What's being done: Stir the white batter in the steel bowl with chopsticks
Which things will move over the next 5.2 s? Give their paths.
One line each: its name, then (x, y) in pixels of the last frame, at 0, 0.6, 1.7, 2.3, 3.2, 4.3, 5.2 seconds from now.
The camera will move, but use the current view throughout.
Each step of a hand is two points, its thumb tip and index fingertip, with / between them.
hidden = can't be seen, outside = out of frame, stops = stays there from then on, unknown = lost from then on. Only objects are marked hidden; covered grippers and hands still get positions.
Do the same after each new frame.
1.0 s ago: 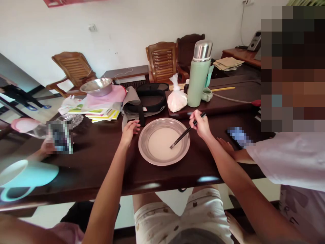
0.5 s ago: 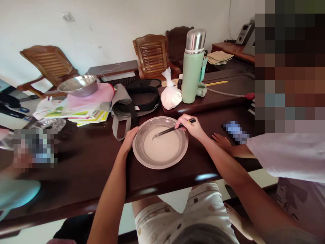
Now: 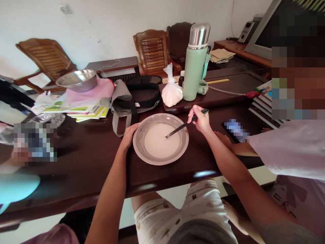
black chopsticks: (186, 124) (186, 121) (187, 128) (189, 122) (179, 126) (189, 125) (181, 125)
right hand: (191, 108)/(186, 117) (190, 110)/(186, 118) (190, 111)/(186, 121) (191, 109)/(188, 119) (186, 113)/(183, 121) (192, 110)/(186, 120) (187, 113)/(184, 121)

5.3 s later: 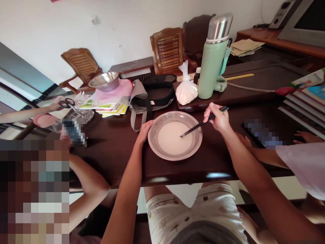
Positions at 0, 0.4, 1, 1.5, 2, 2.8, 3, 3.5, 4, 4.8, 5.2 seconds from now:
black chopsticks: (204, 122) (200, 126) (202, 124) (191, 125) (200, 125) (193, 123) (200, 125) (195, 124) (198, 127) (193, 125) (200, 122)
right hand: (206, 106)/(201, 117) (205, 108)/(200, 119) (205, 108)/(200, 118) (199, 111)/(196, 119) (203, 109)/(199, 119) (201, 110)/(198, 118) (205, 108)/(201, 118) (200, 112)/(197, 120) (203, 111)/(199, 120) (201, 113)/(198, 121) (203, 110)/(200, 119)

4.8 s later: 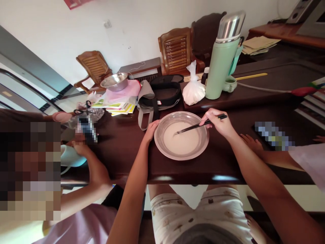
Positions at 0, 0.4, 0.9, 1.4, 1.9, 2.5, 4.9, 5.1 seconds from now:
black chopsticks: (201, 125) (208, 122) (200, 129) (209, 124) (198, 127) (205, 128) (208, 123) (208, 122)
smartphone with a light-edged case: (88, 129) (88, 129) (88, 129) (88, 129) (88, 129) (88, 129) (124, 136) (132, 142)
left hand: (160, 121)/(164, 121) (160, 121)/(164, 122) (160, 121)/(165, 121) (160, 121)/(165, 121) (159, 121)/(164, 121) (159, 121)/(164, 121) (132, 117)/(118, 112) (141, 127)/(127, 123)
right hand: (209, 113)/(205, 121) (212, 110)/(208, 119) (208, 112)/(205, 121) (213, 109)/(209, 119) (207, 113)/(203, 121) (212, 110)/(208, 120) (215, 106)/(211, 116) (217, 106)/(212, 115)

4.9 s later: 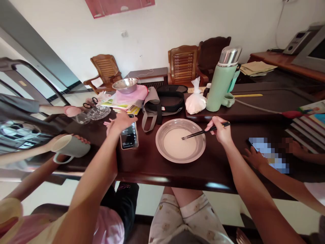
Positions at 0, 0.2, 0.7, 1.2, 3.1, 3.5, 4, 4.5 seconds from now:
black chopsticks: (206, 131) (206, 131) (208, 130) (197, 133) (207, 132) (199, 136) (203, 130) (199, 135)
smartphone with a light-edged case: (129, 134) (135, 141) (96, 121) stops
left hand: (137, 118)/(125, 112) (144, 129)/(132, 123) (146, 127)/(145, 125) (165, 121)/(169, 125) (164, 123)/(162, 127) (165, 123)/(162, 127) (164, 124)/(161, 127) (163, 124)/(159, 128)
right hand: (213, 117)/(209, 125) (214, 117)/(210, 125) (215, 117)/(209, 126) (204, 123)/(202, 129) (211, 120)/(207, 128) (206, 123)/(202, 130) (207, 121)/(204, 127) (206, 122)/(202, 129)

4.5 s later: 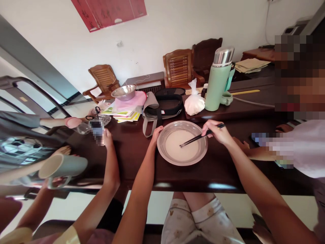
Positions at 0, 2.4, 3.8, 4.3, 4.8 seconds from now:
black chopsticks: (202, 136) (202, 136) (199, 138) (206, 131) (199, 137)

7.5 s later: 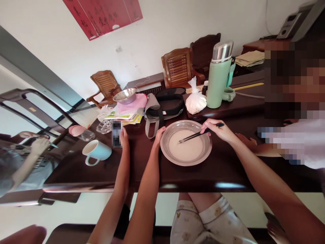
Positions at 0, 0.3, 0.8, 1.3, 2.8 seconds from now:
black chopsticks: (201, 133) (204, 137) (207, 129) (210, 133) (202, 137)
right hand: (208, 122)/(205, 128) (209, 122)/(205, 129) (213, 117)/(210, 126) (213, 117)/(210, 127) (207, 122)/(204, 130)

